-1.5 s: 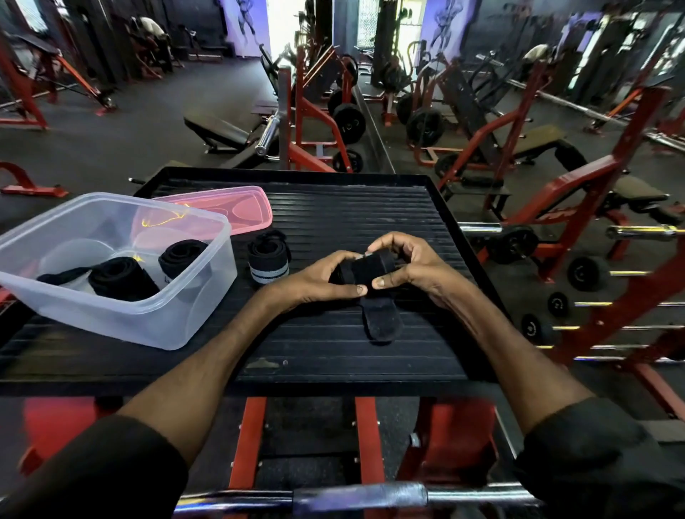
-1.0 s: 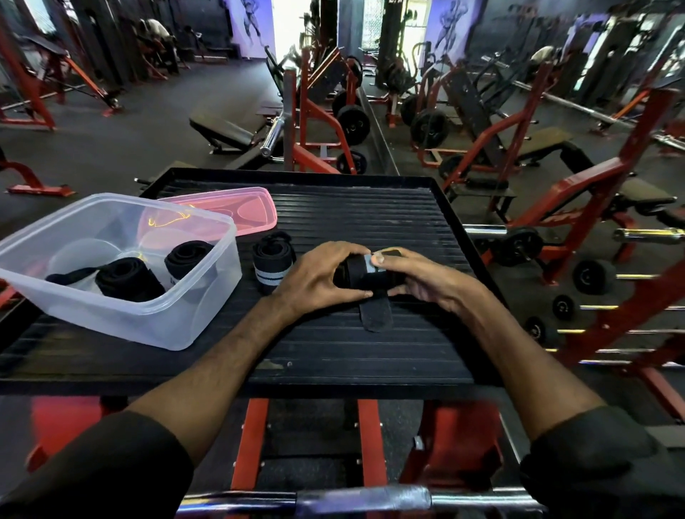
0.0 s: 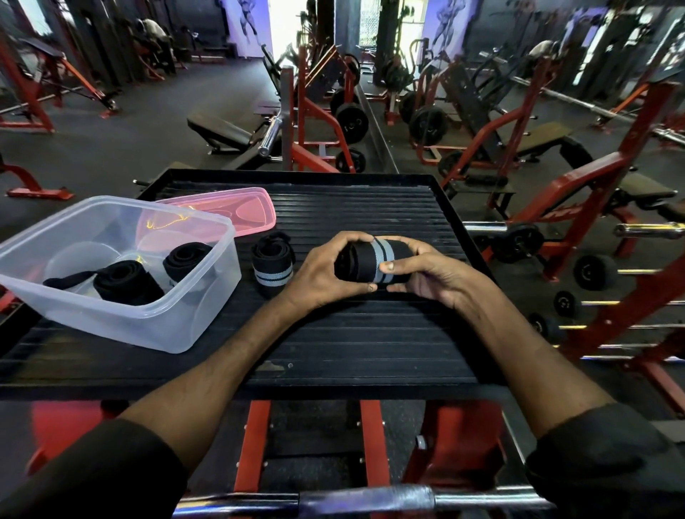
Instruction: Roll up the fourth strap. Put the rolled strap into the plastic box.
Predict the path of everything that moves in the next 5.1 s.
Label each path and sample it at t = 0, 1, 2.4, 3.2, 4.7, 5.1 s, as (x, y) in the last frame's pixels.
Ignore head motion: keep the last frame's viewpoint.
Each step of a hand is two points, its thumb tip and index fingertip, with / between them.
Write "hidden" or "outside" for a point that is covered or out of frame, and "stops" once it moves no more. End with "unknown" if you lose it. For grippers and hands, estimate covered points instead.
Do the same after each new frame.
black wrist strap with grey stripes: (375, 262) (343, 228) (335, 243) (96, 193) (171, 251) (168, 247)
black wrist strap with grey stripes: (273, 263) hidden (275, 259) (19, 209) (121, 275) (119, 280)
left hand: (374, 288)/(369, 242) (320, 250)/(305, 202) (278, 283)/(266, 235) (54, 232)/outside (141, 297)/(135, 288) (116, 234)/(118, 224)
right hand: (381, 272)/(368, 248) (339, 247)/(340, 227) (329, 262)/(330, 231) (129, 221)/(111, 184) (162, 261)/(163, 238) (171, 211)/(163, 202)

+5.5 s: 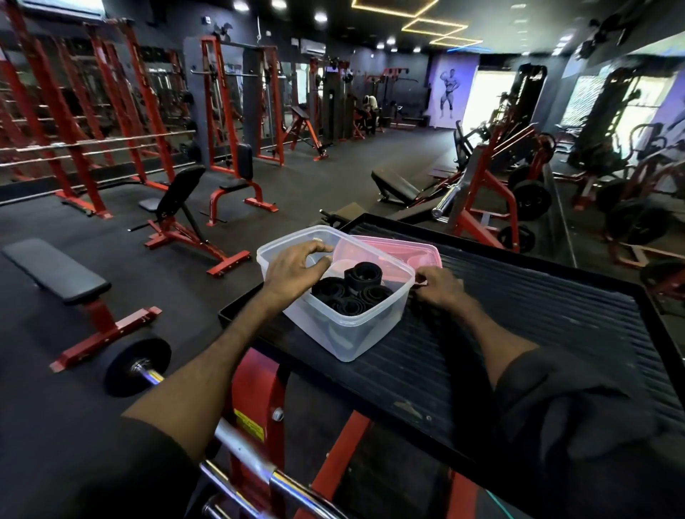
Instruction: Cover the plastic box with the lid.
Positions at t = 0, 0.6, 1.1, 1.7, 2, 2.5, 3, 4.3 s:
clear plastic box: (338, 297) (338, 297) (338, 297) (338, 297) (338, 297) (338, 297) (377, 300) (498, 346)
pink plastic lid: (389, 258) (395, 256) (413, 218) (319, 135) (336, 234) (337, 255) (373, 254) (516, 298)
left hand: (329, 258)/(331, 253) (320, 255)/(330, 251) (323, 252)/(322, 236) (275, 163)/(276, 164) (322, 244)/(298, 250) (322, 263)/(281, 261) (343, 254)/(328, 242) (481, 275)/(474, 270)
right hand: (414, 292)/(411, 287) (399, 287)/(407, 284) (448, 198)/(436, 185) (403, 165)/(388, 149) (397, 226)/(388, 230) (394, 254)/(379, 257) (414, 257)/(413, 256) (568, 306)/(567, 318)

